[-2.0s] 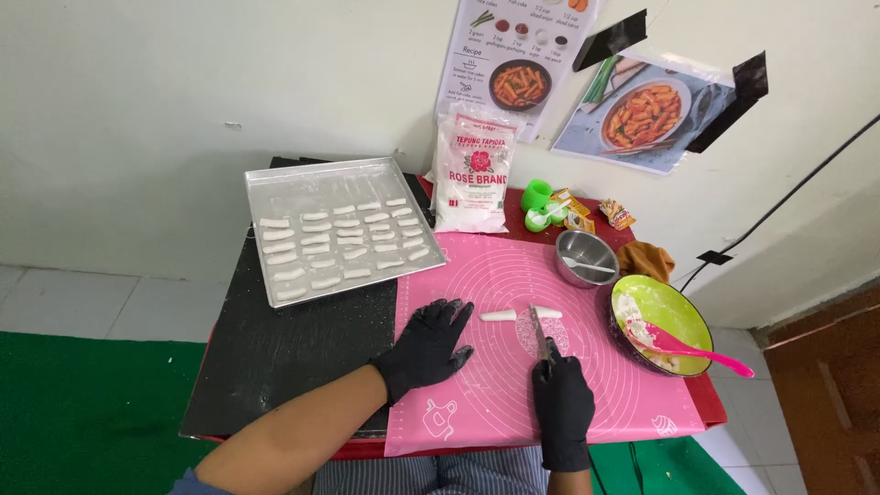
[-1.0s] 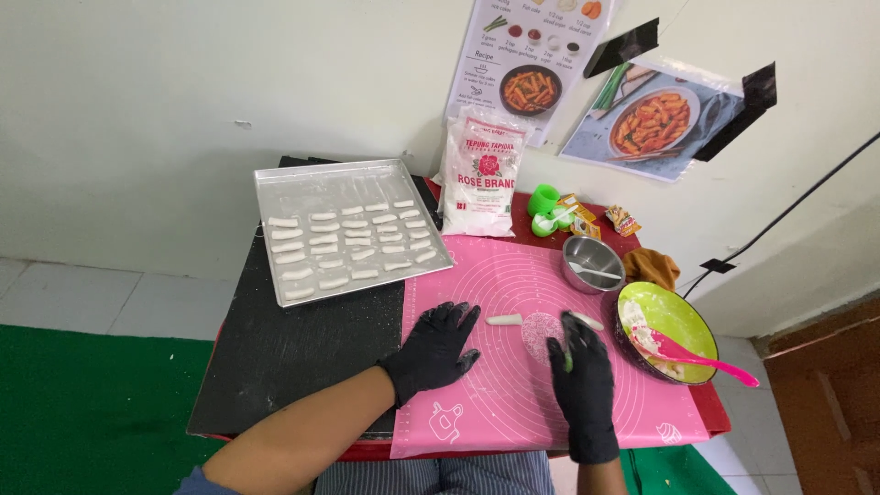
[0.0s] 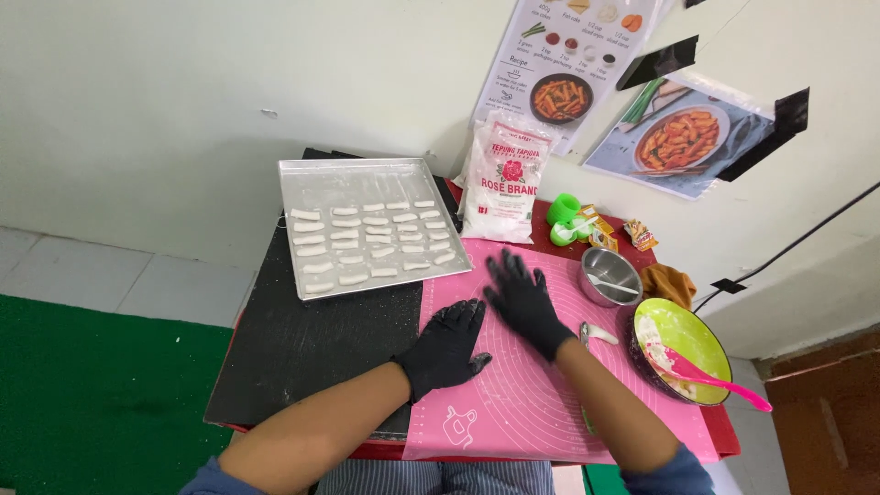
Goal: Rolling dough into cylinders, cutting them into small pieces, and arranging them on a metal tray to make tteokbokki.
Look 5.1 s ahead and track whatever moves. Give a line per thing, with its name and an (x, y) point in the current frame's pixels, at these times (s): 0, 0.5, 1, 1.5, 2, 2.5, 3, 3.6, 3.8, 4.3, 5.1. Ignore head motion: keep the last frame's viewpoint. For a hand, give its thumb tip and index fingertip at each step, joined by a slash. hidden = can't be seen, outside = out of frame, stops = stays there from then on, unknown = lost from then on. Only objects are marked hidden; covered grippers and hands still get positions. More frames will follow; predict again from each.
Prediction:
white dough cylinder: (531, 349) (538, 360) (519, 334) (529, 353) (541, 374) (525, 328) hidden hidden hidden (530, 346) (529, 332)
right hand: (484, 290)/(486, 258) (586, 352)/(573, 315) (485, 294)/(486, 262) (506, 333)/(501, 295) (537, 368)/(530, 322) (489, 260)/(494, 226) (505, 340)/(498, 299) (524, 356)/(519, 313) (495, 313)/(495, 276) (501, 318)/(498, 281) (492, 279)/(481, 248)

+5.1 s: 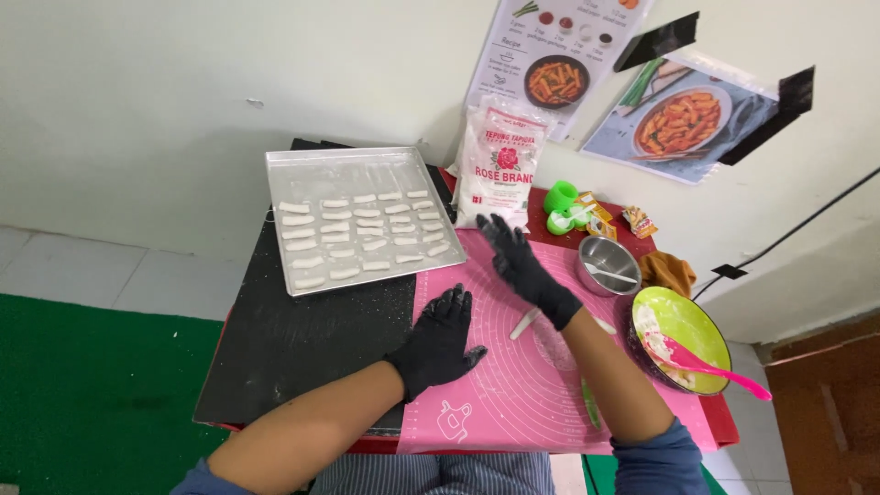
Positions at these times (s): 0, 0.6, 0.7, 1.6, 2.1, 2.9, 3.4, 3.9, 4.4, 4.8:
green-handled knife: (584, 378) (584, 378) (600, 370) (620, 356) (617, 355) (563, 361) (547, 351) (525, 351) stops
left hand: (481, 350)/(468, 297) (485, 353)/(481, 302) (491, 353)/(489, 303) (523, 358)/(536, 303) (527, 360)/(536, 301) (526, 368)/(539, 302) (530, 330)/(534, 302) (524, 332)/(535, 309) (523, 342)/(538, 314) (528, 332)/(540, 312)
right hand: (487, 269)/(475, 237) (578, 325)/(591, 305) (583, 357)/(597, 335) (590, 383)/(599, 358) (586, 377)/(589, 347) (533, 373)/(552, 337) (525, 366)/(551, 336) (511, 360)/(523, 339) (504, 358)/(512, 361) (507, 358)/(515, 354)

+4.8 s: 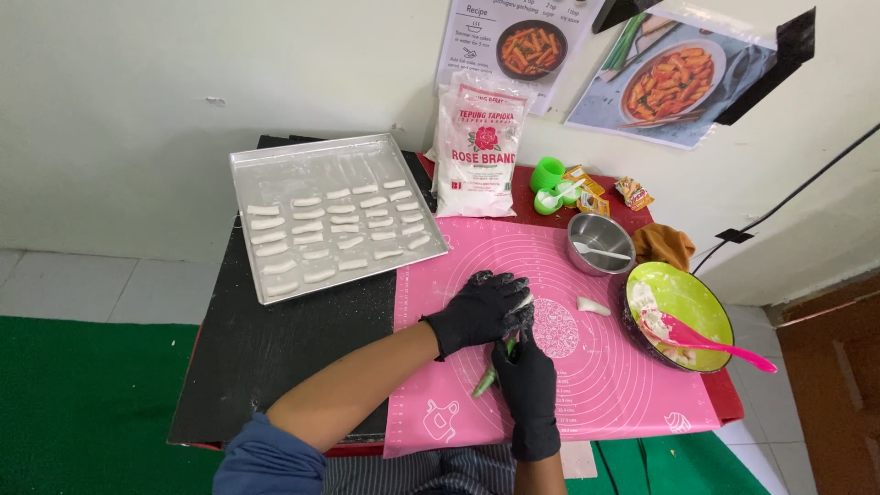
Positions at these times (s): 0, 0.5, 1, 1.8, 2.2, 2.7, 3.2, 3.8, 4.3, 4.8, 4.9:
green-handled knife: (505, 352) (511, 350) (514, 351) (575, 332) (577, 342) (549, 341) (548, 342) (547, 344) (553, 336) (553, 339) (596, 348)
left hand: (520, 318)/(531, 296) (522, 314)/(531, 296) (524, 313)/(531, 295) (520, 304)/(530, 292) (506, 287)/(519, 286) (500, 281)/(514, 279) (501, 282)/(513, 282) (503, 288)/(514, 280) stops
right hand: (499, 347)/(508, 342) (513, 344)/(539, 313) (514, 344)/(542, 313) (573, 357)/(598, 326) (580, 354)/(585, 343) (558, 359)/(569, 362) (558, 362)/(566, 360) (554, 361)/(555, 342) (556, 352)/(562, 333) (554, 353)/(559, 339) (588, 361)/(594, 339)

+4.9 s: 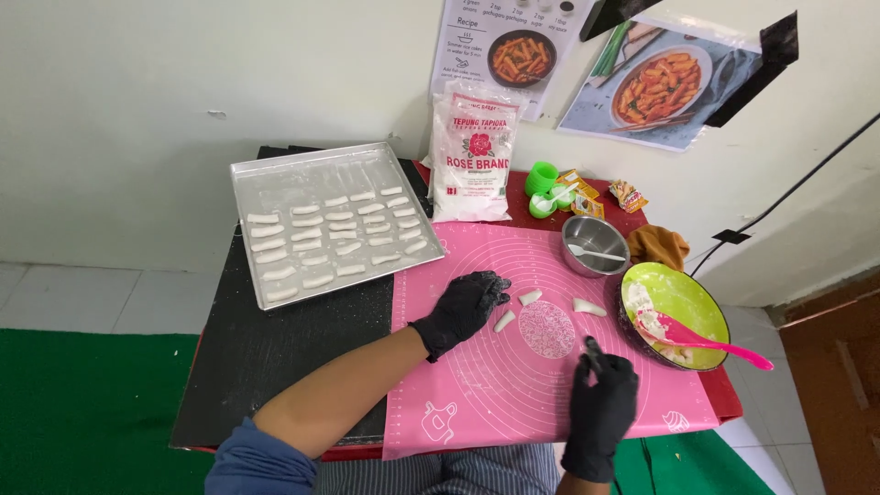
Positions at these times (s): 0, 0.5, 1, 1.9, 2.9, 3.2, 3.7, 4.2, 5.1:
green-handled knife: (590, 349) (589, 354) (583, 355) (567, 356) stops
white dough cylinder: (505, 322) (505, 322) (497, 322) (516, 338) (504, 324) (504, 324) (502, 320) (503, 326) (527, 300)
left hand: (500, 297)/(509, 289) (480, 277)/(502, 277) (408, 273)/(420, 266) (414, 289)/(442, 281) (413, 291)/(433, 277) (413, 289)/(437, 284) (413, 280)/(433, 262) (412, 278)/(434, 263) (413, 282)/(432, 276)
right hand: (582, 362)/(588, 341) (582, 371)/(595, 357) (514, 335)/(489, 306) (529, 374)/(513, 337) (564, 362)/(527, 322) (533, 373)/(509, 342) (523, 332)/(499, 301) (500, 339)/(495, 318) (527, 294)/(525, 284)

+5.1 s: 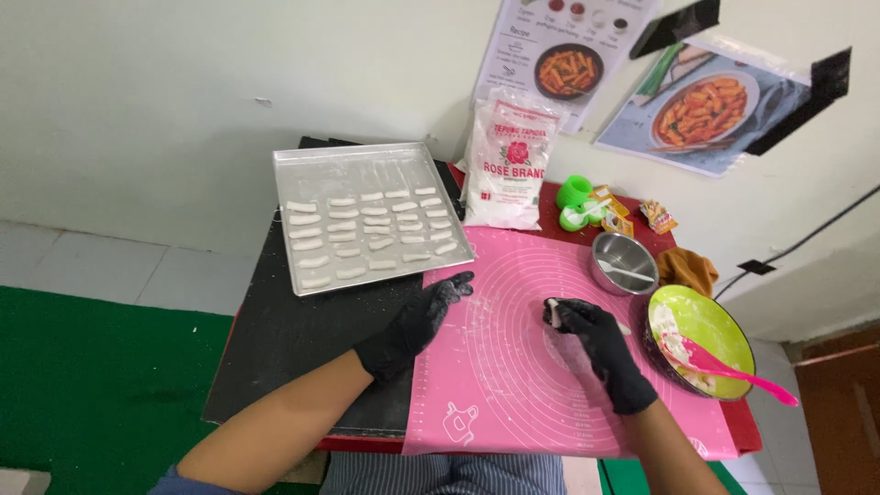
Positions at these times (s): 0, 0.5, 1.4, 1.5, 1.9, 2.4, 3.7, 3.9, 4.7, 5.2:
white dough cylinder: (554, 313) (469, 201) (419, 179) stops
left hand: (444, 284)/(464, 281) (467, 305)/(480, 312) (458, 301)/(483, 300) (457, 301)/(483, 299) (457, 301)/(481, 297) (454, 295)/(481, 296) (436, 273)/(469, 277) (436, 271)/(467, 276) (440, 279)/(465, 295) (440, 281)/(453, 309)
right hand: (555, 307)/(553, 297) (480, 200)/(470, 191) (432, 178)/(414, 174) (431, 180)/(414, 175) (438, 190)/(415, 178) (440, 174)/(425, 160) (548, 317)/(542, 302) (543, 303)/(541, 293) (585, 338)/(563, 308) (522, 299)/(518, 267)

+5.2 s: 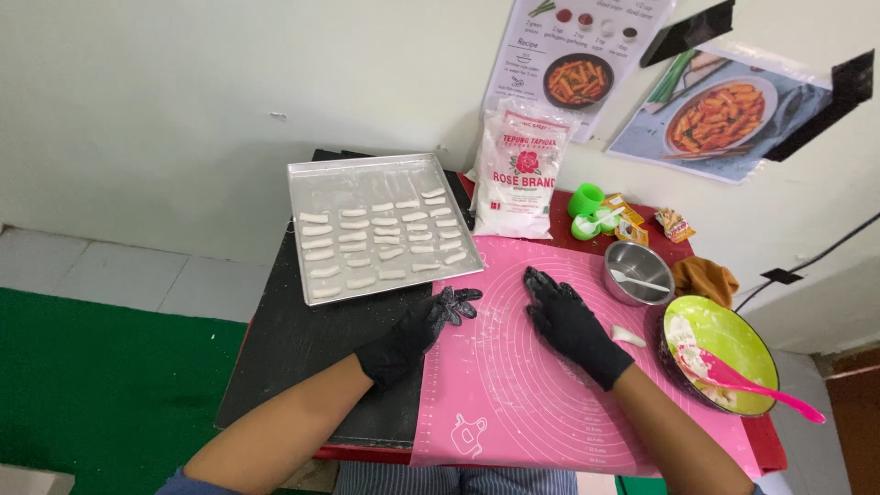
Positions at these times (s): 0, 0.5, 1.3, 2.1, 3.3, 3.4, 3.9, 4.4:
short white dough piece: hidden hidden hidden (569, 351) (569, 351) (565, 346) (548, 326) (555, 322)
left hand: (447, 291)/(461, 319) (452, 294)/(466, 320) (451, 290)/(481, 293) (455, 296)/(481, 308) (454, 299)/(470, 319) (455, 297)/(483, 300) (451, 291)/(477, 308) (457, 297)/(485, 302)
right hand: (531, 310)/(527, 277) (553, 371)/(548, 329) (527, 335)/(530, 297) (600, 410)/(604, 360) (580, 414)/(581, 361) (564, 411)/(564, 358) (548, 312)/(540, 273) (616, 400)/(633, 371)

